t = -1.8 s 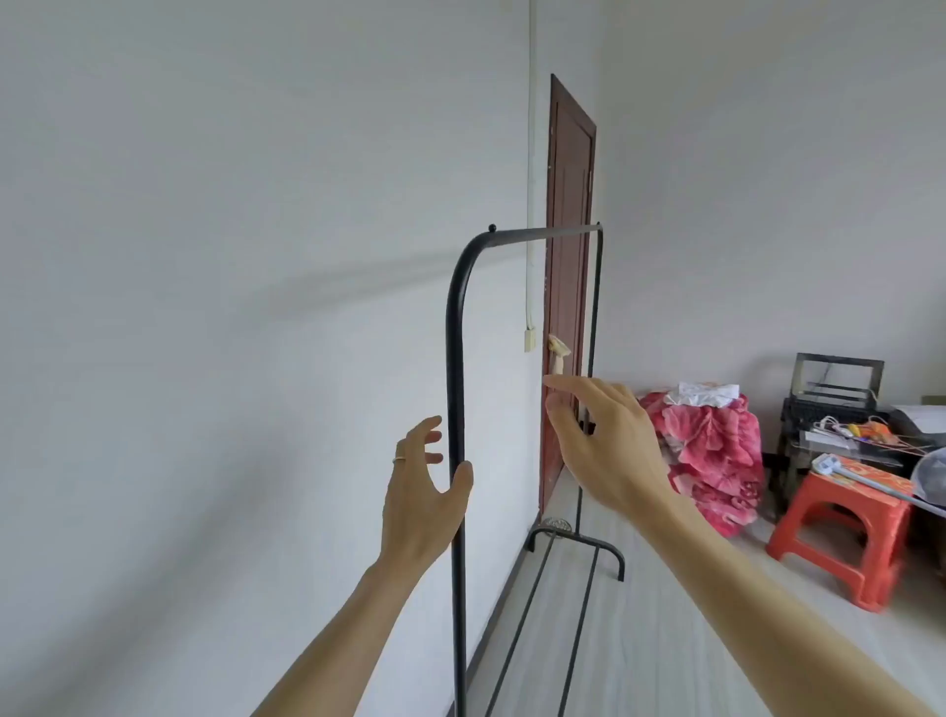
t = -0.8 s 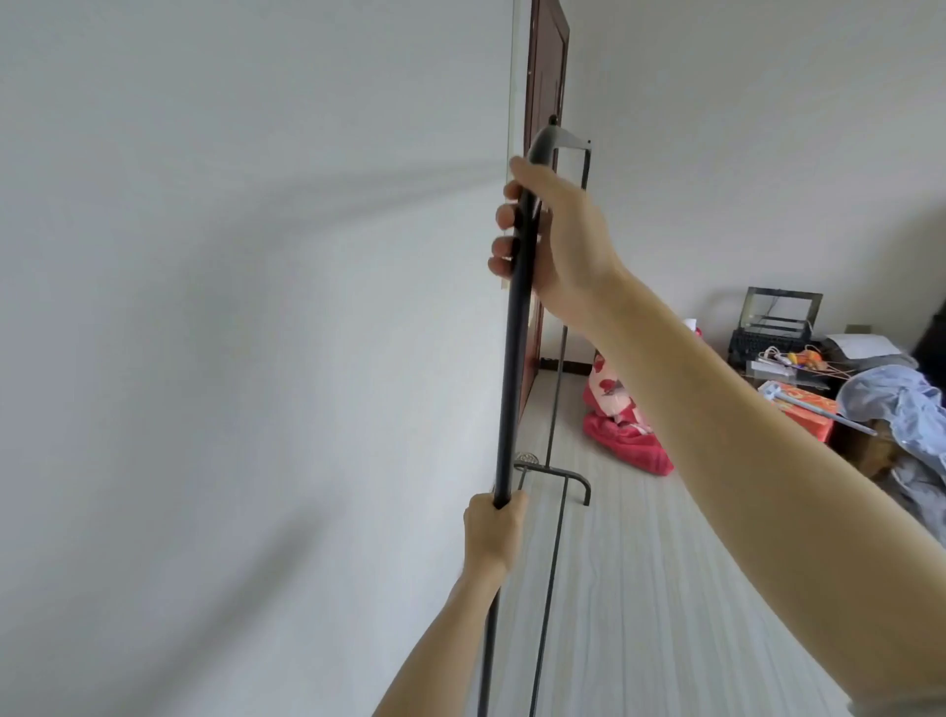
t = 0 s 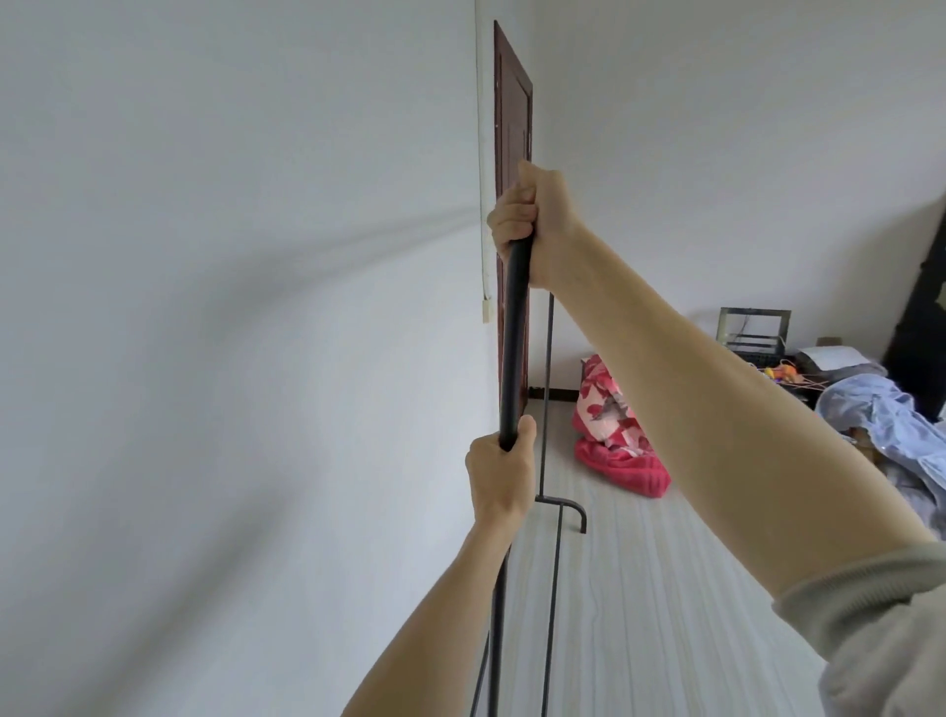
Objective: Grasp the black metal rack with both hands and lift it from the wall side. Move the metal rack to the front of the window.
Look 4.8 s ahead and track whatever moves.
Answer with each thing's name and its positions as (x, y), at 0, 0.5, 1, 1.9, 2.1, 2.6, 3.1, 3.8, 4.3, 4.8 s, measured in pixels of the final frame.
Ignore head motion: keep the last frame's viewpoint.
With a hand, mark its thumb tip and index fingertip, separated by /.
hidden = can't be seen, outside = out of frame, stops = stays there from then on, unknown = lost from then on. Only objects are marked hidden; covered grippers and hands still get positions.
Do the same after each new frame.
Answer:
black metal clothes rack: (511, 370) (573, 383) (688, 379) outside outside outside outside outside outside outside
left hand: (531, 424)/(515, 475) (587, 430)/(564, 493) (695, 430)/(674, 487) outside outside/(934, 425) outside outside outside outside outside
right hand: (514, 176)/(526, 184) (593, 178)/(623, 181) (751, 169)/(768, 173) outside outside outside outside outside outside outside

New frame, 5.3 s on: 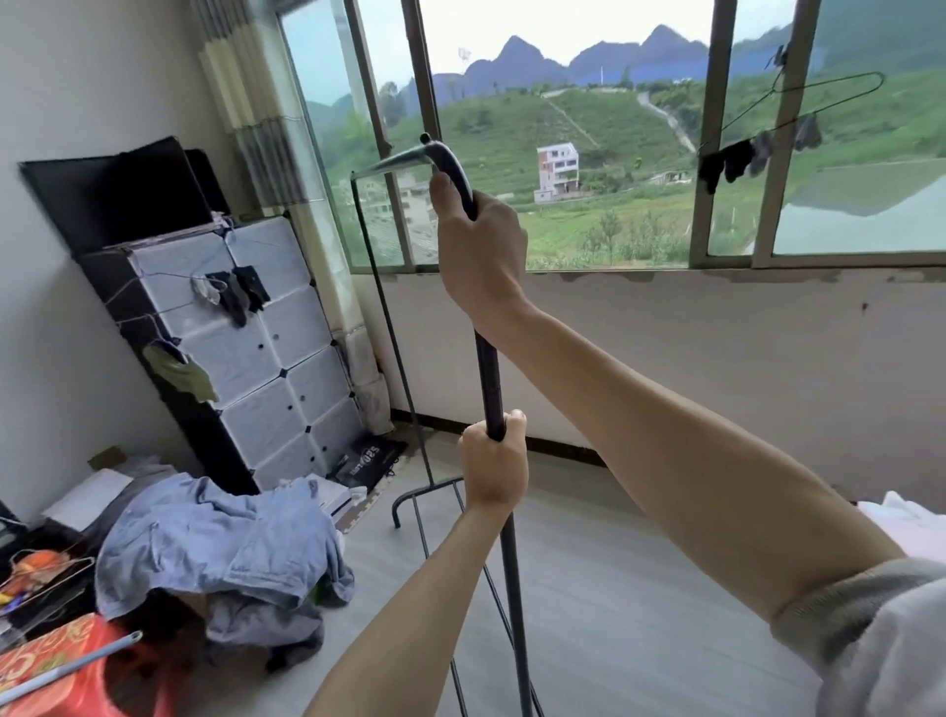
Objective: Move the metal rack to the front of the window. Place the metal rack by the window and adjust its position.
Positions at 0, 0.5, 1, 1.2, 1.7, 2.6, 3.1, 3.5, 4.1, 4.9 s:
black metal clothes rack: (489, 384) (541, 310) (604, 262) (622, 248) (640, 226) (676, 204) (680, 239) stops
left hand: (517, 413)/(511, 459) (553, 338)/(555, 367) (602, 291)/(606, 313) (618, 277)/(622, 297) (634, 251)/(640, 267) (667, 223)/(671, 238) (678, 263)/(663, 268) (564, 316)/(556, 316) (434, 324)/(431, 322) (379, 301)/(376, 299)
right hand: (439, 178)/(444, 229) (508, 163)/(514, 195) (578, 152)/(590, 177) (598, 147)/(612, 169) (620, 144)/(631, 159) (662, 135)/(666, 148) (665, 191)/(674, 166) (594, 292)/(585, 280) (479, 298)/(476, 294) (405, 267)/(406, 266)

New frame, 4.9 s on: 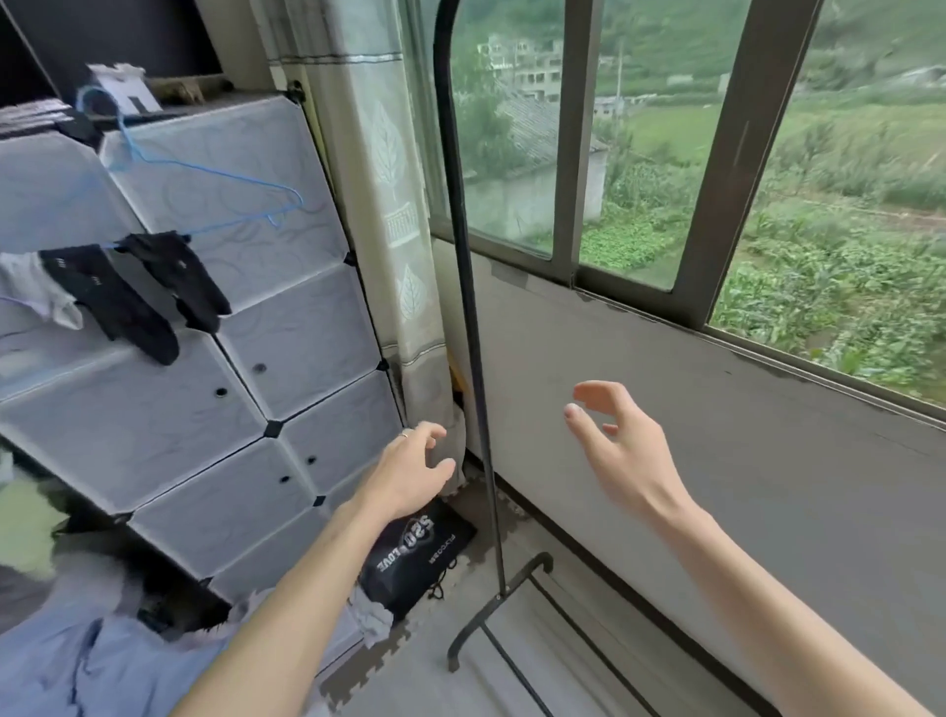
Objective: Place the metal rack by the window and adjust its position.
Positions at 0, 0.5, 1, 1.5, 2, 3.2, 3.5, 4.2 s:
black metal clothes rack: (476, 362) (463, 326) (457, 300) (449, 275) (444, 274) outside stops
left hand: (450, 461)/(444, 436) (483, 390)/(482, 385) (482, 360)/(475, 361) (473, 334)/(466, 334) (466, 328)/(462, 328) (735, 598)/(745, 595) outside unknown
right hand: (568, 407)/(571, 390) (447, 214)/(450, 235) (448, 174)/(455, 227) (442, 161)/(443, 203) (438, 160)/(438, 201) outside/(862, 697) outside unknown

